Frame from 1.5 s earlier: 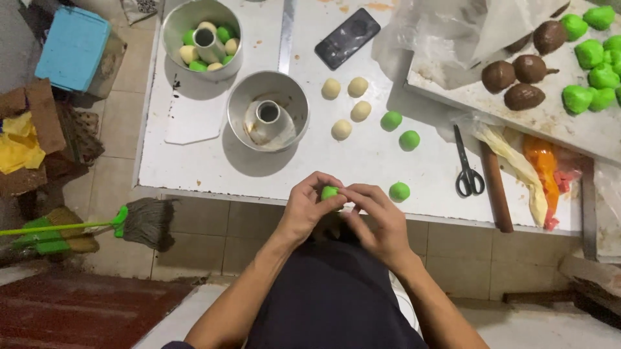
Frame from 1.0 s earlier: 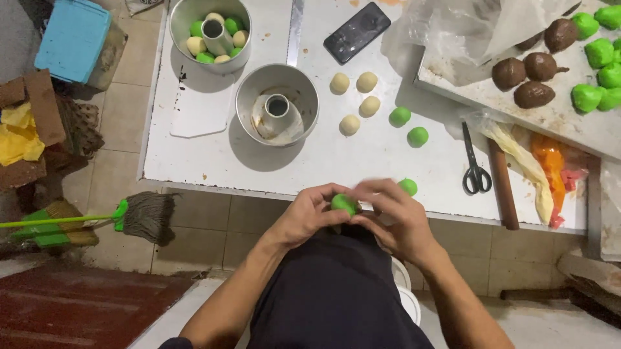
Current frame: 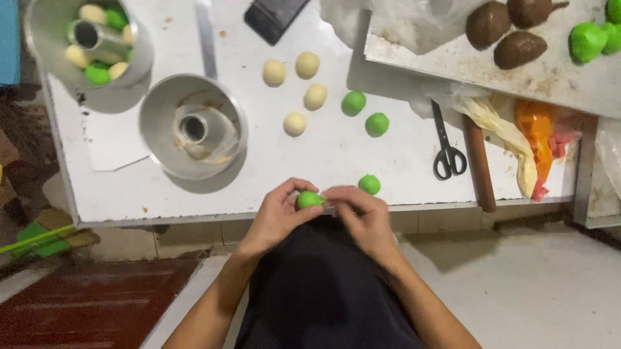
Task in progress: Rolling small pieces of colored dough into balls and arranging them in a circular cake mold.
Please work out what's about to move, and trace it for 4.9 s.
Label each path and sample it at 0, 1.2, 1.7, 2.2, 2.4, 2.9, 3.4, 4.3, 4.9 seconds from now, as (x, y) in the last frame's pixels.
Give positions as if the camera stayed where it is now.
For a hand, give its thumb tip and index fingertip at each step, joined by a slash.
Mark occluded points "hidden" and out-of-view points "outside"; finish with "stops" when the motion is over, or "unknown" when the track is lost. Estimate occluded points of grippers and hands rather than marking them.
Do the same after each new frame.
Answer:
green dough ball: (310, 201) (292, 188) (245, 198) (234, 200) (210, 166) (212, 101) stops
cream dough ball: (295, 123) (295, 123) (295, 123) (295, 123) (295, 123) (290, 123) (268, 119) (226, 113) (226, 113)
cream dough ball: (314, 96) (314, 96) (314, 96) (314, 96) (314, 96) (314, 96) (314, 96) (319, 123) (321, 141)
left hand: (321, 213)/(315, 191) (294, 186)/(301, 168) (237, 213)/(263, 180) (226, 217)/(241, 187) (215, 179)/(216, 149) (227, 116)/(209, 95) (194, 99)/(197, 93) (310, 114)/(322, 93) (321, 146)/(329, 130)
right hand: (339, 204)/(333, 195) (302, 196)/(297, 174) (249, 202)/(246, 196) (243, 205)/(249, 193) (259, 170)/(254, 156) (288, 129)/(290, 114) (218, 114)/(217, 110) (357, 121)/(366, 90) (358, 114)/(364, 85)

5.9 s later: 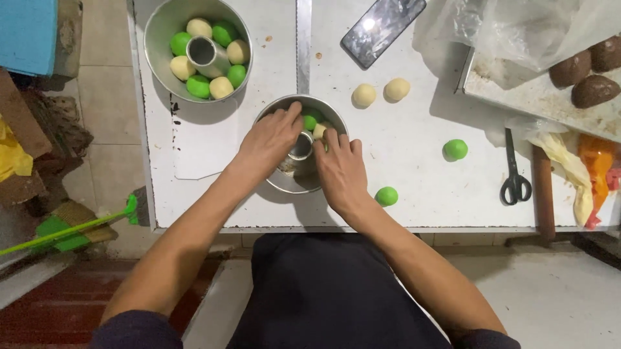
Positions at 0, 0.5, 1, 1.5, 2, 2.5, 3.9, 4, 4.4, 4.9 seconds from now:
green dough ball: (365, 145) (327, 154) stops
green dough ball: (454, 149) (454, 149) (459, 143) (453, 152) (464, 163) (266, 144) stops
cream dough ball: (396, 89) (396, 89) (360, 130) (318, 179) hidden hidden hidden hidden hidden (302, 174)
left hand: (284, 130)/(294, 126) (321, 130)/(329, 110) (413, 103)/(410, 89) (309, 188)/(330, 168) (318, 175)/(322, 175) (234, 157)/(232, 139) (240, 162)/(236, 143) (236, 166)/(232, 148) (239, 168)/(235, 148) (252, 151)/(247, 143)
right hand: (331, 160)/(321, 148) (371, 160)/(363, 133) (449, 144)/(465, 142) (446, 154)/(464, 145) (451, 169)/(471, 154) (272, 156)/(267, 124) (271, 169)/(264, 166) (267, 164)/(266, 161) (280, 175)/(265, 165) (375, 210)/(375, 196)

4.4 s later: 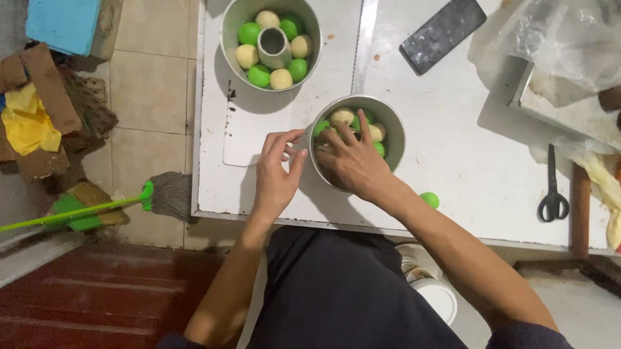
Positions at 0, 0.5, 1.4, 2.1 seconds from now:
green dough ball: (362, 119) (362, 119) (362, 119) (414, 42)
green dough ball: (378, 149) (378, 149) (378, 149) (405, 95)
green dough ball: (322, 128) (322, 128) (322, 128) (364, 29)
green dough ball: (429, 200) (428, 207) (346, 172) (360, 91)
cream dough ball: (376, 132) (376, 132) (376, 132) (417, 70)
cream dough ball: (342, 117) (342, 117) (342, 117) (391, 24)
cream dough ball: hidden (373, 163) (373, 163) (398, 102)
cream dough ball: (418, 97) (418, 97) (418, 97) (343, 60)
round metal tube cake mold: (357, 142) (357, 142) (357, 142) (397, 53)
left hand: (303, 152)/(302, 133) (316, 138)/(310, 129) (318, 141)/(313, 133) (326, 87)/(318, 59)
right hand: (334, 165)/(322, 153) (421, 210)/(421, 196) (351, 183)/(359, 170) (445, 94)/(445, 108)

